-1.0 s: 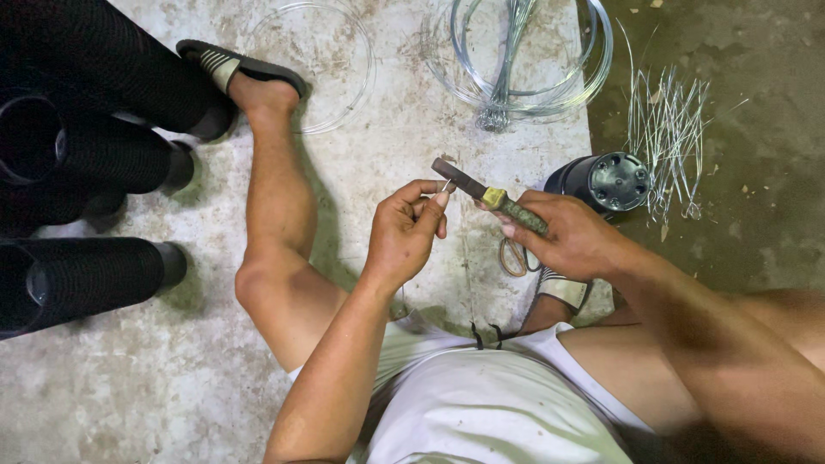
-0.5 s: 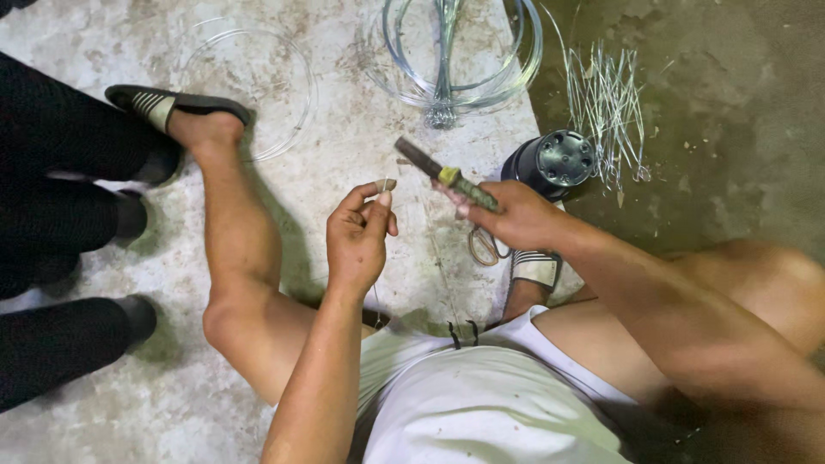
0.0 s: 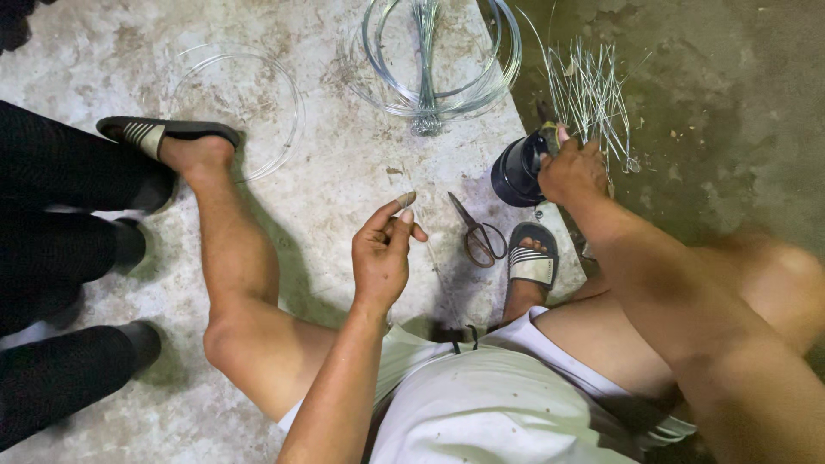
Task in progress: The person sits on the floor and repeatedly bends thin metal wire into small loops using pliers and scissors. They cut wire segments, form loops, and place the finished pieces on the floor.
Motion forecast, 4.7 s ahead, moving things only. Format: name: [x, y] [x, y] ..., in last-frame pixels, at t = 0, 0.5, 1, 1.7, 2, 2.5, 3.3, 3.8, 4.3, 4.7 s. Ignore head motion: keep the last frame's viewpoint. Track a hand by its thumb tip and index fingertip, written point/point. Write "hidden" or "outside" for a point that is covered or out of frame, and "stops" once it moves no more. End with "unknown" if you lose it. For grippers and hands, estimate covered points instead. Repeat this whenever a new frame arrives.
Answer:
pliers with yellow and pink handles: [550, 134] [543, 132] [531, 136] stops
thin wire with looped end: [407, 210] [424, 218] [446, 224] [426, 235] [408, 223] [371, 176] [372, 151] [636, 82] [489, 97] [418, 115]
left hand: [411, 215]/[414, 197] [429, 222]/[433, 208] [441, 239]/[445, 226] [421, 247]/[425, 234] [407, 238]/[408, 226] [370, 184]/[377, 182] [304, 87]/[309, 90] [392, 57]/[381, 46] [459, 226]/[458, 224] [406, 198]/[412, 192]
right hand: [543, 156]/[574, 144] [530, 170]/[549, 143] [450, 222]/[449, 219] [424, 222]/[434, 232] [407, 217]/[415, 227] [375, 164]/[378, 165] [434, 184]/[422, 185] [647, 95]/[643, 92] [491, 99]/[492, 93] [425, 125]/[420, 109]

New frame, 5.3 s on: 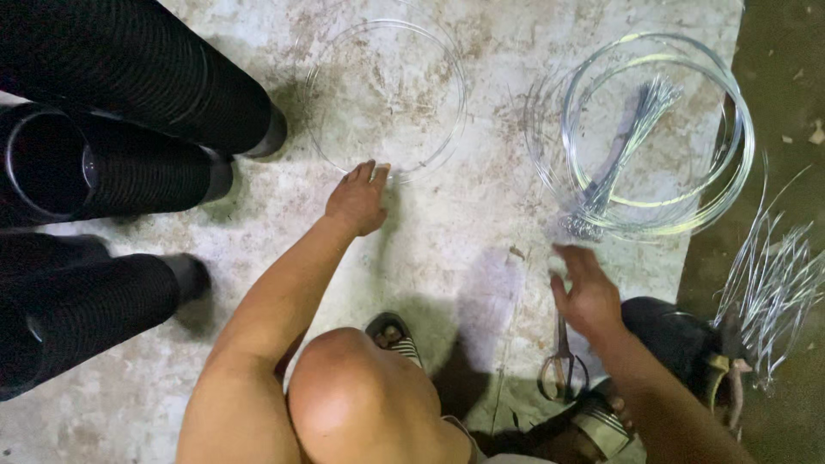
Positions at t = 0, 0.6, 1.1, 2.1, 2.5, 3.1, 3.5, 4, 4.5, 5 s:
small coil of thin wire: [385, 101] [392, 200] [404, 252] [400, 241] stops
single thin wire strand: hidden hidden [315, 214] [262, 166] [323, 274] [371, 316] [376, 286] [411, 395] outside outside
left hand: [386, 209]/[387, 160] [400, 290]/[408, 279] [324, 242]/[305, 239] [254, 202]/[252, 200] [313, 249]/[321, 244] [367, 310]/[377, 310] [367, 298]/[379, 286] [349, 461]/[367, 422] outside outside
right hand: [554, 274]/[557, 248] [502, 350]/[495, 325] [505, 358]/[500, 338] [589, 228]/[591, 214] [587, 226]/[589, 221] [588, 226]/[594, 213] [492, 258]/[505, 221] [481, 382]/[464, 375] outside/[500, 460] outside

